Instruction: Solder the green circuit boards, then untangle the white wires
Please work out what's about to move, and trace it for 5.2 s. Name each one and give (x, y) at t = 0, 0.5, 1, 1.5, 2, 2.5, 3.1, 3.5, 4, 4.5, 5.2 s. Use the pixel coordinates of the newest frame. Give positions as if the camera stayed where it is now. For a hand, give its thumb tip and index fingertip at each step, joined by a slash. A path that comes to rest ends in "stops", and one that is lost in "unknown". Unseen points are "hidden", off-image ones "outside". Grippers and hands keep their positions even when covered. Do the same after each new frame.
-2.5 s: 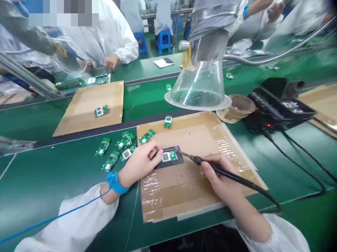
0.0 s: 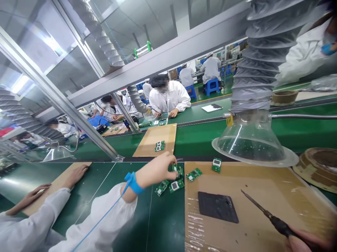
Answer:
green circuit board: (177, 171) (208, 201) (205, 200) (218, 204) (218, 203) (219, 205) (217, 205) stops
green circuit board: hidden hidden hidden hidden hidden hidden (215, 142) (215, 142) (215, 142) (215, 142) (188, 134)
left hand: (176, 174)/(176, 167) (218, 209)/(211, 204) (201, 205)/(203, 196) (216, 209)/(223, 203) (213, 209)/(221, 204) (213, 210)/(223, 206) (207, 193)/(209, 197) (208, 196)/(207, 199) (209, 196)/(207, 200) (210, 198)/(209, 201) (189, 132)/(184, 134)

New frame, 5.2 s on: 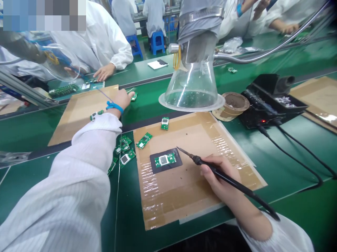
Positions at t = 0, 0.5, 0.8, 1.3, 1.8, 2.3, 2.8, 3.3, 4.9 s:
black soldering iron: (217, 172) (215, 172) (214, 171) (214, 171) (214, 173) (214, 172) (217, 169) (221, 170) (228, 169)
green circuit board: (165, 160) (165, 160) (165, 160) (165, 160) (165, 160) (165, 160) (166, 160) (127, 133) (97, 121)
green circuit board: (133, 96) (144, 111) (155, 126) (159, 145) stops
green circuit board: hidden hidden hidden hidden hidden (165, 91) (165, 91) (165, 91) (154, 175)
right hand: (201, 166)/(203, 161) (200, 167)/(201, 163) (199, 166)/(200, 163) (198, 166)/(199, 163) (199, 167)/(200, 163) (198, 167)/(199, 163) (203, 164)/(204, 160) (207, 164)/(208, 160) (214, 161)/(214, 156)

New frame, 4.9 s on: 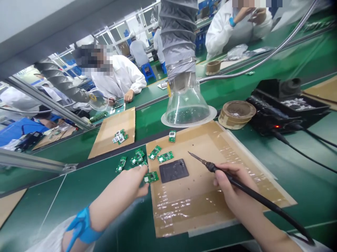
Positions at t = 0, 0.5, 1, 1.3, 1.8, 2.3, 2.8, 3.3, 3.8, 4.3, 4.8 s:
black soldering iron: (232, 179) (233, 179) (232, 179) (231, 178) (230, 178) (227, 179) (221, 183) stops
green circuit board: (151, 178) (174, 169) (170, 169) (174, 169) (176, 168) (172, 169) stops
green circuit board: hidden hidden hidden hidden hidden (155, 115) (155, 115) (155, 115) (155, 115) (140, 116) (146, 124)
left hand: (148, 184)/(150, 179) (172, 173)/(170, 171) (168, 174)/(170, 166) (174, 174)/(177, 165) (174, 173)/(177, 168) (163, 164)/(164, 166) (167, 166)/(167, 167) (169, 166)/(170, 168) (170, 166)/(170, 169) (140, 119)/(139, 117) unknown
right hand: (216, 171)/(217, 167) (218, 172)/(218, 166) (216, 171)/(218, 167) (216, 170)/(217, 166) (215, 171)/(217, 167) (212, 172)/(214, 168) (206, 177)/(207, 173) stops

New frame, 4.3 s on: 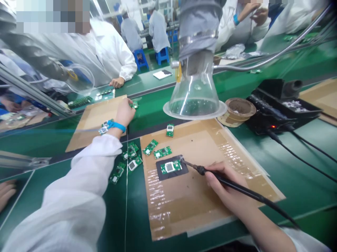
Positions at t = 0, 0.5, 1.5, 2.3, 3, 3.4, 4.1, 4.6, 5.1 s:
black soldering iron: (221, 178) (220, 180) (224, 177) (228, 176) (227, 175) (229, 177) (226, 173) (233, 177) (234, 177)
green circuit board: (171, 167) (171, 167) (171, 167) (114, 132) (100, 119) stops
green circuit board: (134, 105) (142, 115) (160, 139) stops
green circuit board: hidden hidden hidden hidden (163, 95) (163, 95) (152, 98) (132, 134) (176, 170)
right hand: (206, 174)/(206, 171) (206, 172)/(205, 170) (209, 170)/(209, 166) (214, 170)/(214, 166) (213, 168)/(213, 165) (215, 169)/(214, 165) (215, 164)/(212, 162) (218, 166)/(216, 165) (218, 168)/(219, 163)

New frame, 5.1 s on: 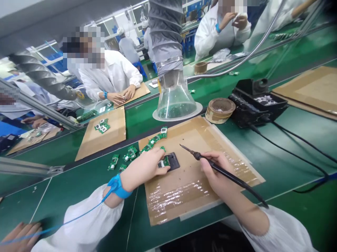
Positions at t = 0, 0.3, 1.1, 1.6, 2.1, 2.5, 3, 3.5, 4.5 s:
black soldering iron: (214, 165) (214, 165) (213, 165) (212, 164) (211, 165) (209, 166) (206, 169) (205, 169) (206, 167)
left hand: (167, 166)/(161, 162) (172, 166)/(164, 162) (169, 165)/(171, 159) (166, 166)/(169, 160) (153, 157)/(155, 160) (156, 156)/(156, 158) (162, 158)/(161, 159) (163, 158)/(163, 160) (159, 155)/(160, 155)
right hand: (201, 159)/(202, 155) (201, 159)/(202, 155) (200, 159)/(202, 156) (200, 159)/(201, 156) (198, 161)/(200, 157) (196, 163)/(197, 160) (193, 165)/(194, 163) (192, 165)/(193, 163) (193, 163)/(194, 163)

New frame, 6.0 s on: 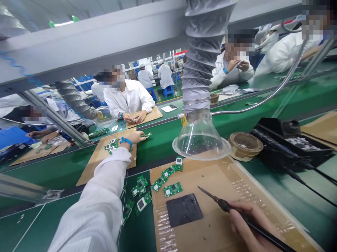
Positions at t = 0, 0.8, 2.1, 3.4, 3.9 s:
black soldering iron: (247, 220) (255, 228) (255, 227) (246, 232) (245, 231)
green circuit board: (145, 136) (190, 206) stops
left hand: (148, 137)/(146, 136) (180, 205)/(179, 201) (186, 213)/(188, 204) (182, 197)/(181, 200) (184, 199)/(183, 200)
right hand: (233, 210)/(232, 206) (234, 217)/(234, 209) (235, 216)/(234, 210) (225, 219)/(225, 216) (224, 218)/(223, 216)

